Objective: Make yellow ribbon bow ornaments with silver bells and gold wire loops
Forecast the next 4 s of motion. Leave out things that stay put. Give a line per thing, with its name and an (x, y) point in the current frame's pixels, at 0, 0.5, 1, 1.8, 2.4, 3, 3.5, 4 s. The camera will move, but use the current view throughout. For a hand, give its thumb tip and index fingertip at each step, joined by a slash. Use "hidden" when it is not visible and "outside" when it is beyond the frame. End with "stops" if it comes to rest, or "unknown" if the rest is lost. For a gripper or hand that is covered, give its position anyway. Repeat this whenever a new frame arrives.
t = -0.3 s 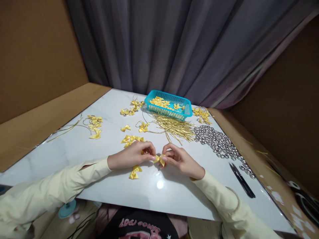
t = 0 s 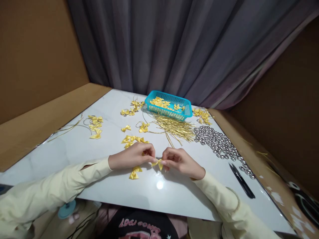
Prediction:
yellow ribbon bow: (158, 163) (159, 164) (153, 152) (121, 131) stops
yellow ribbon bow: (142, 141) (142, 141) (143, 140) (143, 140) (148, 140) (145, 144) (146, 146) (149, 146)
left hand: (172, 159)/(168, 159) (172, 159)/(167, 161) (169, 145)/(163, 147) (137, 131)/(133, 131) (162, 139)/(165, 136) (165, 140)/(166, 137) (165, 155)/(173, 136) (168, 147)/(173, 137)
right hand: (176, 162)/(181, 162) (177, 161)/(183, 162) (174, 145)/(178, 148) (164, 141)/(165, 138) (168, 136)/(175, 134) (163, 145)/(164, 138) (168, 146)/(167, 143) (173, 138)/(172, 144)

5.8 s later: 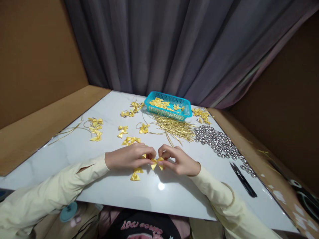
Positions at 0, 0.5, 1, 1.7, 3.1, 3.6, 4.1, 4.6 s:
yellow ribbon bow: (157, 163) (157, 165) (156, 166) (154, 166) (155, 155) (155, 155) (156, 152) (136, 133)
left hand: (169, 161)/(167, 161) (169, 164)/(166, 164) (169, 164)/(166, 165) (169, 161)/(164, 164) (169, 146)/(167, 150) (169, 150)/(167, 153) (168, 145)/(163, 153) (156, 128)/(153, 135)
right hand: (174, 162)/(177, 159) (173, 164)/(174, 160) (173, 164)/(175, 161) (174, 163)/(176, 166) (176, 155)/(181, 154) (176, 152)/(182, 149) (177, 148)/(187, 146) (164, 156)/(170, 151)

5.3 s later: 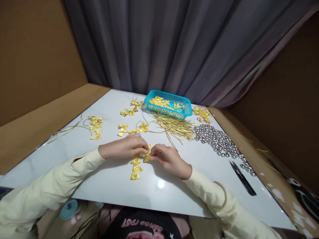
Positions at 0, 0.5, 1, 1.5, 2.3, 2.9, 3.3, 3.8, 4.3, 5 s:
yellow ribbon bow: (147, 155) (148, 150) (137, 136) hidden hidden hidden hidden hidden hidden hidden
yellow ribbon bow: hidden hidden (146, 147) (147, 149) (148, 144) stops
yellow ribbon bow: (144, 127) (144, 127) (144, 127) (144, 127) (144, 127) (144, 127) (144, 127) (141, 129) (141, 130) (154, 148)
left hand: (164, 150)/(163, 154) (163, 143)/(159, 148) (155, 130)/(153, 133) (163, 142)/(157, 147) (155, 142)/(158, 142) (149, 142)/(156, 132) (147, 123)/(150, 123) (149, 125)/(151, 123) (155, 130)/(157, 127) (168, 142)/(166, 150)
right hand: (166, 157)/(168, 158) (169, 147)/(176, 143) (164, 148)/(165, 147) (165, 145)/(169, 147) (168, 143)/(169, 141) (162, 148)/(166, 143) (169, 143)/(169, 136) (163, 126)/(161, 129) (159, 126)/(158, 121) (174, 140)/(177, 145)

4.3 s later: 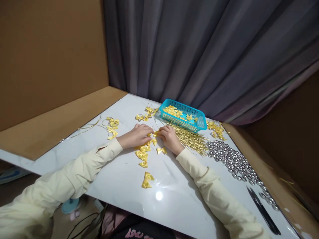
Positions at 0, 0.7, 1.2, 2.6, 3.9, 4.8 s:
yellow ribbon bow: (156, 135) (172, 157) (172, 164) (173, 158) (172, 168) (169, 170)
left hand: (168, 137)/(170, 134) (183, 152)/(179, 159) (185, 158)/(181, 166) (184, 152)/(180, 158) (183, 164)/(181, 165) (179, 165)/(175, 168)
right hand: (171, 133)/(171, 128) (190, 151)/(191, 156) (188, 162)/(189, 164) (192, 155)/(187, 151) (191, 168)/(188, 169) (189, 169)/(185, 172)

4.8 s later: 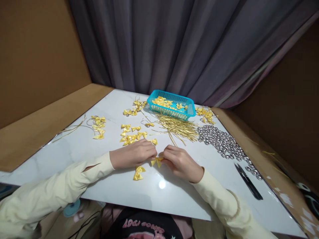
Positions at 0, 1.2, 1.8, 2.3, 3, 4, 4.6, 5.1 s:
yellow ribbon bow: (157, 161) (157, 164) (158, 160) (158, 158) (158, 154) (157, 153) (154, 154) (151, 152)
left hand: (169, 156)/(166, 159) (172, 161)/(168, 163) (173, 154)/(168, 159) (174, 151)/(169, 156) (174, 146)/(169, 152) (172, 145)/(165, 152) (160, 120)/(157, 129) (152, 126)/(152, 128)
right hand: (180, 158)/(176, 161) (179, 158)/(175, 164) (176, 158)/(179, 159) (176, 155)/(180, 157) (179, 152)/(187, 146) (177, 151)/(184, 147) (174, 152)/(175, 146) (172, 152)/(171, 149)

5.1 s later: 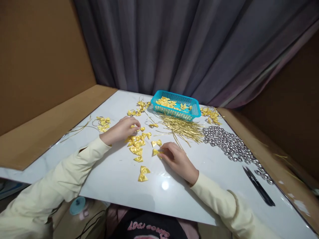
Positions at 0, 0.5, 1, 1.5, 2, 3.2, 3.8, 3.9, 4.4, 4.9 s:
yellow ribbon bow: (156, 153) (157, 154) (157, 155) (157, 155) (157, 156) (162, 163) stops
yellow ribbon bow: hidden hidden hidden hidden (143, 141) (158, 155) (160, 157) (160, 158) (160, 154) (160, 153)
left hand: (157, 127)/(156, 129) (145, 129)/(146, 133) (143, 129)/(138, 130) (152, 142)/(150, 141) (157, 138)/(161, 138) (172, 150)/(171, 150) (174, 148)/(170, 152) (175, 149)/(170, 153) (175, 148)/(172, 152) (173, 145)/(170, 150)
right hand: (177, 153)/(176, 150) (179, 151)/(178, 151) (181, 151)/(179, 151) (178, 154)/(179, 152) (178, 152)/(178, 150) (176, 152)/(178, 151) (176, 154)/(182, 156) (176, 155)/(182, 156) (179, 150)/(182, 150) (180, 149)/(188, 144)

